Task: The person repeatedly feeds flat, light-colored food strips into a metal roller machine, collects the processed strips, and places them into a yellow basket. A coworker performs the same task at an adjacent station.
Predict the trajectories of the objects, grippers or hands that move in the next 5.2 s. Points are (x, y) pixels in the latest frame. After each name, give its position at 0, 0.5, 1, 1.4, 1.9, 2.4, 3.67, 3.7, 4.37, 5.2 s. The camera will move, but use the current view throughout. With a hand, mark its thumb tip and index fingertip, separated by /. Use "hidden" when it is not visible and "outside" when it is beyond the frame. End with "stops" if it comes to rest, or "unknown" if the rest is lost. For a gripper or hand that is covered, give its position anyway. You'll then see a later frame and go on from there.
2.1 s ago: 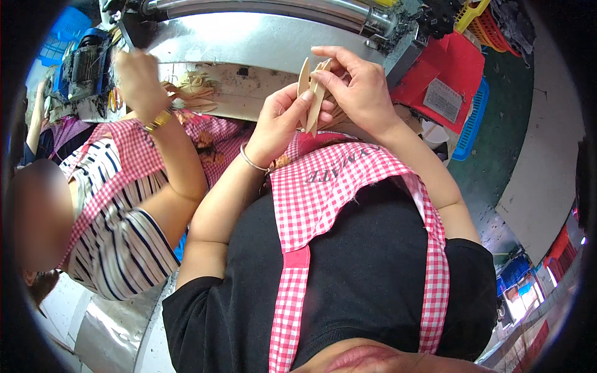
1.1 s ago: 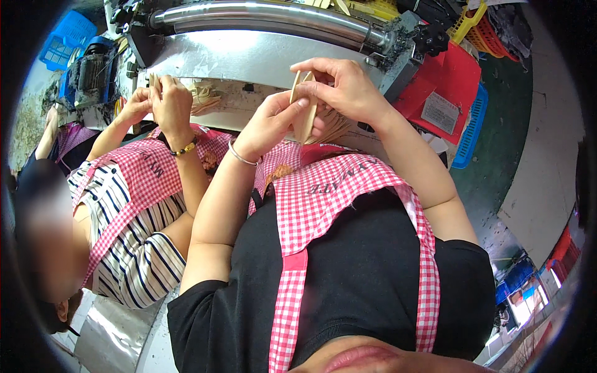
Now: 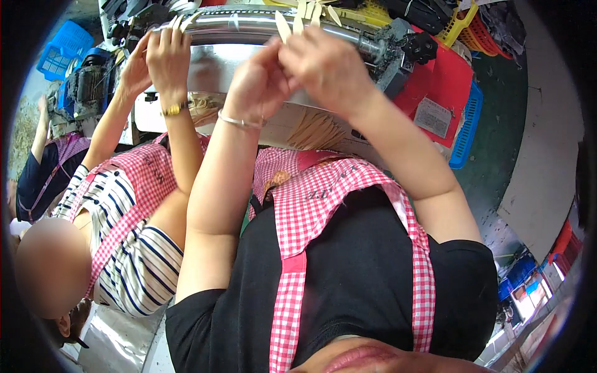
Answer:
bunch of pale pointed strips: hidden hidden hidden (316, 125) (313, 134) (291, 74) hidden hidden hidden hidden
bunch of pale pointed strips: hidden hidden hidden hidden hidden hidden hidden hidden (304, 124) (292, 82)
left hand: (272, 43)/(300, 46) (275, 49)/(291, 51) (315, 129)/(311, 122) (316, 131)/(313, 122) (315, 139)/(310, 136) (294, 71)/(309, 80) (311, 107)/(316, 110) (311, 115)/(313, 116) (301, 137)/(301, 128) (291, 86)/(295, 93)
right hand: (295, 61)/(295, 53) (297, 76)/(293, 69) (352, 133)/(350, 126) (345, 145)/(343, 138) (339, 134)/(339, 122) (309, 17)/(302, 13) (331, 120)/(329, 113) (331, 135)/(329, 128) (319, 146)/(322, 131) (316, 29)/(311, 22)

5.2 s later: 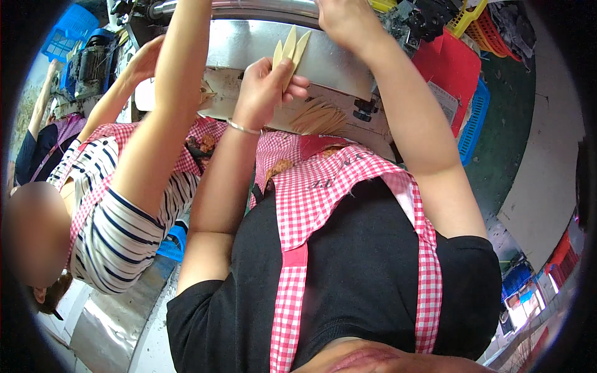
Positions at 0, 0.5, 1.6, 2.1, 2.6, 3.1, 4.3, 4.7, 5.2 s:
bunch of pale pointed strips: (290, 55) (276, 36) (265, 54) (267, 51) (280, 30) hidden hidden hidden hidden
bunch of pale pointed strips: hidden hidden hidden hidden hidden (279, 99) (307, 115) (307, 109) (299, 103)
left hand: (289, 58)/(293, 67) (286, 28)/(294, 36) (271, 50)/(276, 50) (273, 50)/(276, 46) (273, 21)/(267, 28) (280, 101)/(283, 98) (301, 122)/(311, 119) (301, 113)/(309, 113) (295, 109)/(306, 104)
right hand: (316, 2)/outside outside outside outside (301, 39)/(295, 46) (312, 121)/(304, 112) outside outside unknown

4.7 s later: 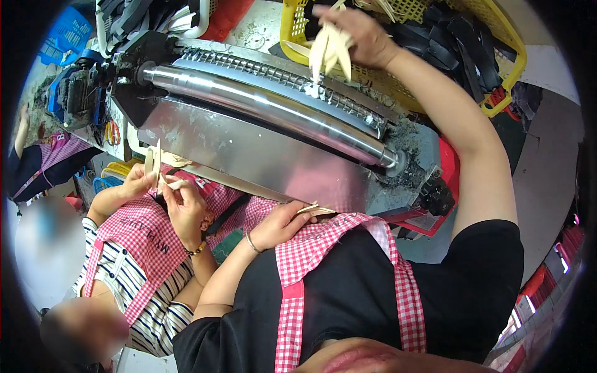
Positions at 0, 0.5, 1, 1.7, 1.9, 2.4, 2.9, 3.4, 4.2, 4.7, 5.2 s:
bunch of pale pointed strips: (312, 211) (307, 213) (308, 232) (294, 228) (292, 202) (328, 159) (321, 193) (325, 181) hidden hidden hidden
left hand: (308, 217)/(313, 212) (305, 221)/(313, 211) (305, 231)/(319, 221) (300, 227)/(313, 221) (296, 205)/(313, 209) (333, 160)/(348, 172) (301, 184)/(318, 191) (285, 189)/(301, 179) (313, 204)/(311, 198) (319, 190)/(315, 176) (313, 189)/(310, 179)
right hand: (332, 40)/(319, 10) outside (319, 227)/(317, 207) (295, 210)/(289, 204) (298, 174)/(292, 163) (344, 114)/(334, 101) (317, 230)/(312, 219) (333, 220)/(331, 210) (342, 229)/(338, 223) (334, 191)/(332, 183) (323, 190)/(328, 178)

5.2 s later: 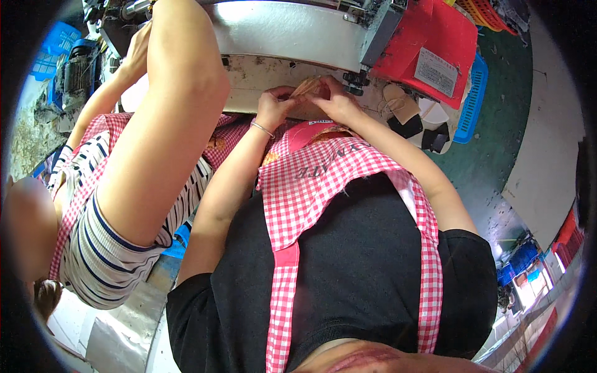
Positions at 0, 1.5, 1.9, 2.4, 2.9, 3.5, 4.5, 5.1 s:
bunch of pale pointed strips: (305, 90) (287, 4) outside (283, 8) (279, 16) hidden hidden hidden
left hand: (300, 101)/(295, 94) (288, 15)/(303, 22) (252, 11)/(280, 9) (254, 25)/(275, 23) (269, 22)/(273, 28) (290, 89)/(285, 89) (283, 103)/(290, 105) (284, 100)/(294, 102)
right hand: (309, 96)/(313, 85) outside (285, 29)/(274, 13) (282, 50)/(274, 30) (280, 56)/(269, 34) (312, 102)/(303, 90) (286, 95)/(286, 90) (296, 91)/(296, 84)

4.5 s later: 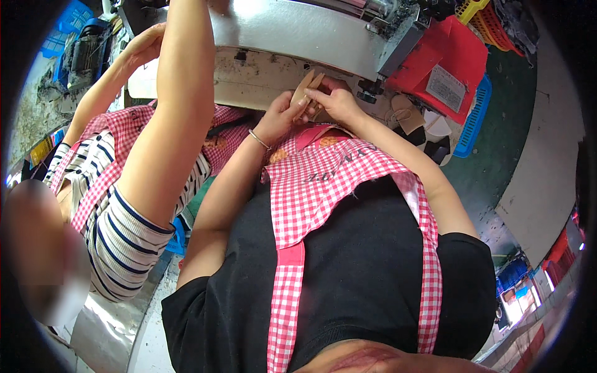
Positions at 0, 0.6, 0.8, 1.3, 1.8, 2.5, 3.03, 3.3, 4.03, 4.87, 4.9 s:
bunch of pale pointed strips: (307, 92) (308, 93) (293, 88) (298, 89) (299, 77) (302, 37) (315, 4) (314, 9) (311, 25) outside outside
left hand: (301, 99)/(307, 103) (302, 97)/(309, 101) (294, 95)/(305, 97) (299, 98)/(312, 102) (297, 88)/(313, 88) (304, 45)/(317, 52) (316, 10)/(321, 17) outside (290, 26)/(308, 32) outside outside
right hand: (306, 93)/(305, 88) (313, 91)/(313, 84) (318, 84)/(322, 70) (307, 91)/(310, 94) (313, 80)/(323, 78) outside outside outside (314, 70)/(310, 57) (312, 29)/(307, 16) (311, 24)/(307, 11)

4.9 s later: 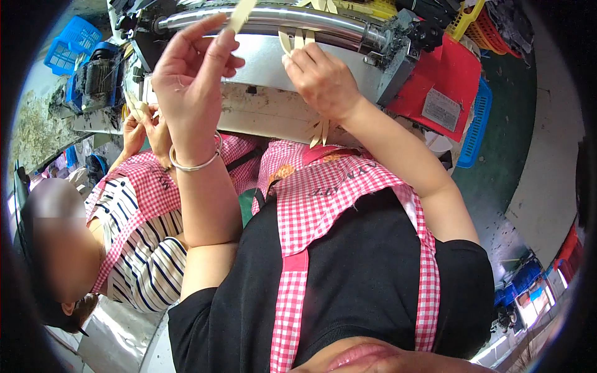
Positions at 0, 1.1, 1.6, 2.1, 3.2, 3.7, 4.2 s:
bunch of pale pointed strips: hidden (322, 127) (298, 125) (317, 136) (297, 30) (302, 88) (320, 14)
left hand: (232, 34)/(228, 18) (316, 143)/(308, 134) (303, 130)/(310, 131) (317, 133)/(326, 126) (268, 37)/(297, 49) (307, 80)/(320, 90) (310, 79)/(313, 80)
right hand: (299, 74)/(293, 60) (326, 135)/(335, 132) (326, 130)/(337, 121) (323, 142)/(324, 143) (290, 73)/(290, 65) (348, 114)/(332, 86) (382, 5)/outside

